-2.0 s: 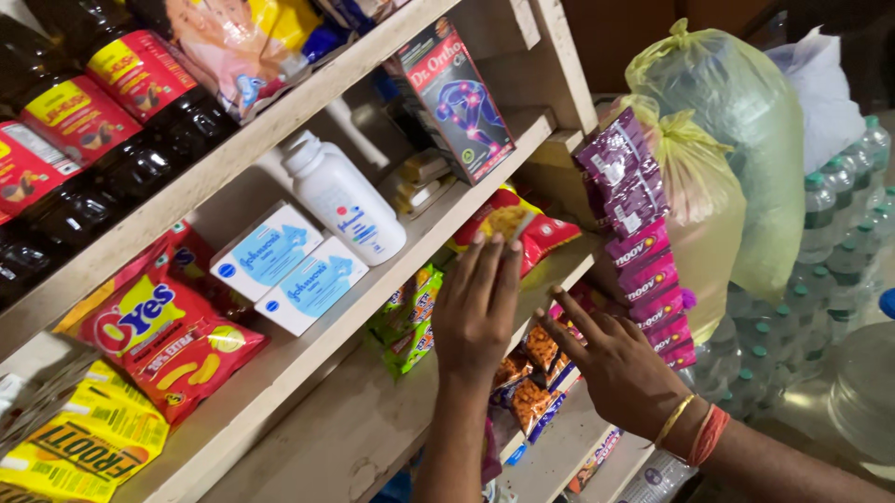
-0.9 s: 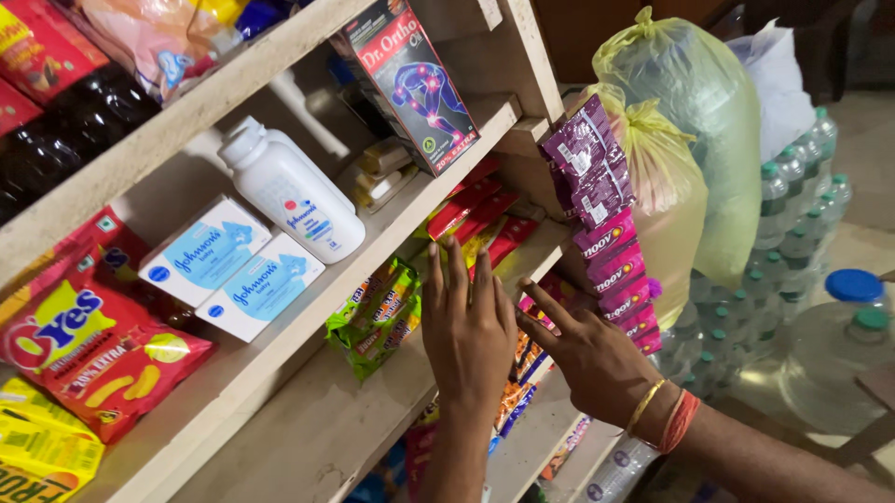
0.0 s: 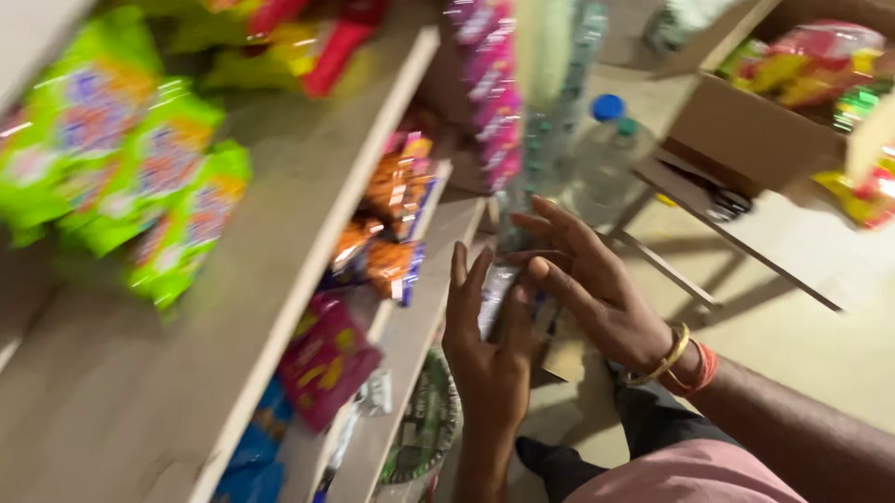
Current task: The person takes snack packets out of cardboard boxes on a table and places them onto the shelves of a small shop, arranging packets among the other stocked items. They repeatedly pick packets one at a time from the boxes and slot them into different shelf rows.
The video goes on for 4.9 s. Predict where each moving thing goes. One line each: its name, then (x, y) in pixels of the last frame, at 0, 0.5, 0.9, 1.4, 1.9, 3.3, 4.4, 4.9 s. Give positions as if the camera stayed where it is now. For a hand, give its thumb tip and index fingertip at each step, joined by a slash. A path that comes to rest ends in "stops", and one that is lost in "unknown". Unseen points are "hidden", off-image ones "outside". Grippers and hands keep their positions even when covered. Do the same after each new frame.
yellow and red Gokul snack packet: (881, 179) (881, 179) (881, 179) (881, 179) (881, 179) (869, 163) outside (790, 221)
left hand: (523, 296)/(493, 249) (751, 277)/(701, 225) outside outside outside (894, 225)/(851, 222) outside outside/(846, 241)
right hand: (545, 270)/(538, 203) (796, 231)/(736, 205) outside outside outside (884, 140)/(878, 144) outside (844, 238)/(797, 229)

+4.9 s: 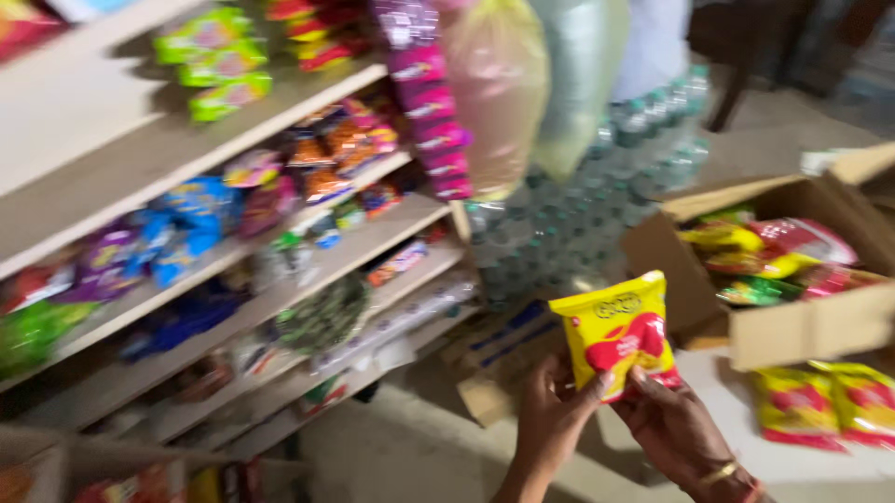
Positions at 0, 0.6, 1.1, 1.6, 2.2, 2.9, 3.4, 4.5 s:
yellow and red Gokul snack packet: (618, 338) (468, 311) (413, 201) (408, 153) (357, 129) (279, 113) (240, 33) (221, 47)
stack of green snack packets: (214, 63) (214, 63) (214, 63) (214, 63) (216, 70) (184, 86) (182, 89) (189, 92)
left hand: (609, 375)/(596, 346) (443, 336)/(439, 315) (385, 226)/(388, 215) (390, 189)/(396, 180) (302, 88)/(316, 74) (239, 108)/(250, 90) (245, 118)/(246, 104) (256, 129)/(242, 93)
right hand: (642, 371)/(624, 350) (493, 345)/(487, 314) (451, 257)/(452, 229) (452, 213)/(456, 197) (407, 184)/(416, 174) (348, 161)/(351, 160) (313, 89)/(329, 80) (339, 158)/(324, 110)

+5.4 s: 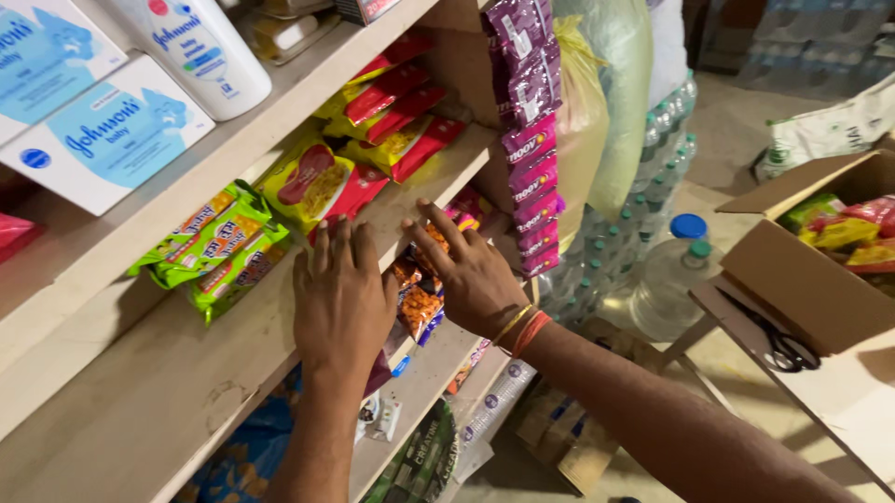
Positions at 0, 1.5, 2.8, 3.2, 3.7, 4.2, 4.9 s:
left hand: (390, 275)/(359, 225) (610, 463)/(597, 410) outside outside outside outside outside
right hand: (445, 273)/(411, 221) (620, 419)/(629, 385) outside outside outside outside outside

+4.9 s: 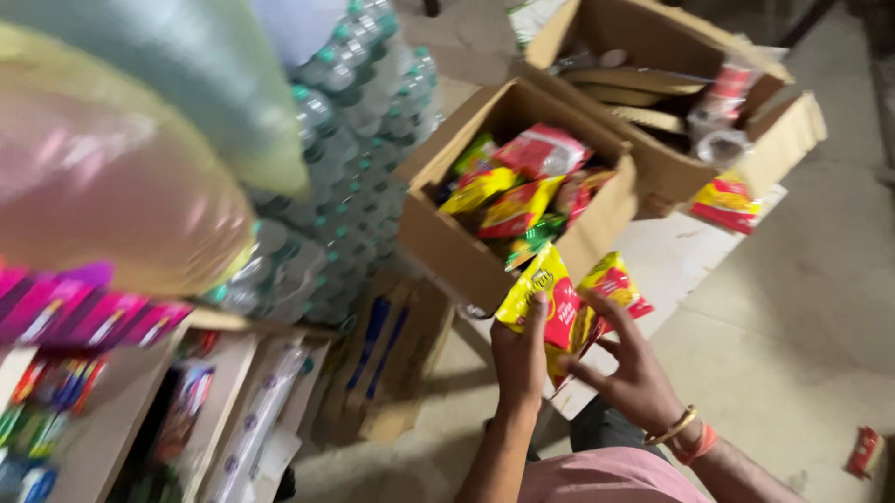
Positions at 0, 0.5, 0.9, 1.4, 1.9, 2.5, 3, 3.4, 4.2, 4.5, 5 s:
yellow and red Gokul snack packet: (547, 307) (494, 350) (494, 336) (393, 379) (318, 427) (303, 428) (135, 423) outside outside outside outside
left hand: (542, 294)/(546, 287) (451, 342)/(470, 331) (468, 354)/(460, 338) (334, 428)/(356, 399) (222, 495)/(242, 458) (196, 487)/(228, 462) outside outside outside outside outside
right hand: (568, 363)/(590, 292) (535, 367)/(518, 362) (534, 351)/(519, 352) (456, 399)/(440, 391) (378, 430)/(366, 425) (346, 447)/(336, 418) (189, 460)/(173, 438) outside outside outside outside

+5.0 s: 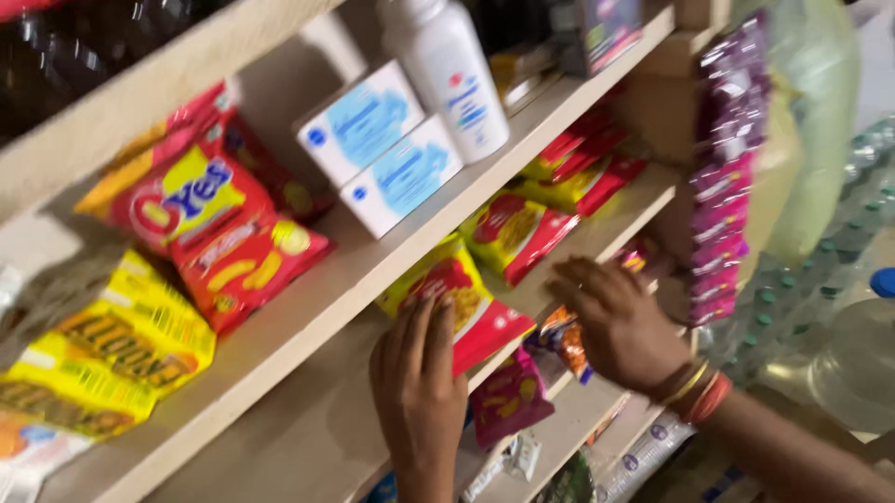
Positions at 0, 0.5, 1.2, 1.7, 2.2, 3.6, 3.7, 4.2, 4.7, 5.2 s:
yellow and red Gokul snack packet: (459, 305) (553, 229) (533, 205) (509, 216) stops
left hand: (439, 352)/(437, 304) (534, 257)/(531, 213) (549, 219)/(514, 168) (536, 304)/(529, 294) (553, 326)/(531, 293) outside outside outside outside outside
right hand: (578, 322)/(544, 276) (568, 344)/(550, 287) (580, 338)/(546, 283) (571, 340)/(553, 281) (579, 339)/(558, 284) outside outside outside outside outside

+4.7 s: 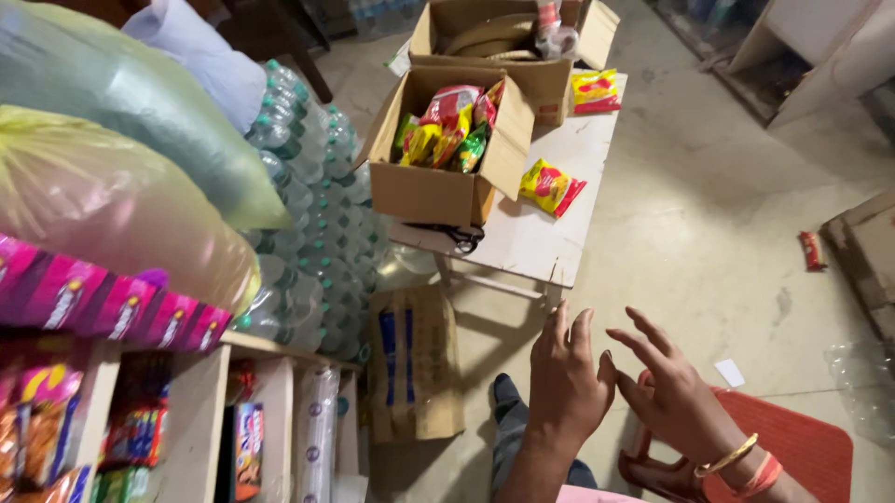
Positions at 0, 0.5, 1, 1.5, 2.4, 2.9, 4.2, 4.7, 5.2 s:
yellow and red Gokul snack packet: (551, 187) (551, 187) (551, 187) (551, 187) (542, 183) (524, 252) (569, 485) (554, 468) (543, 460)
left hand: (607, 355)/(585, 308) (591, 279)/(570, 234) (563, 248)/(544, 208) (554, 234)/(528, 204) (555, 296)/(519, 286) (531, 296)/(501, 308) (513, 453)/(509, 456) (483, 413)/(495, 431) (477, 420)/(485, 434)
right hand: (618, 380)/(606, 326) (598, 290)/(606, 227) (566, 261)/(576, 199) (580, 252)/(559, 205) (541, 212)/(516, 186) (532, 277)/(508, 246) (523, 432)/(511, 430) (528, 434)/(517, 429) (521, 453)/(506, 434)

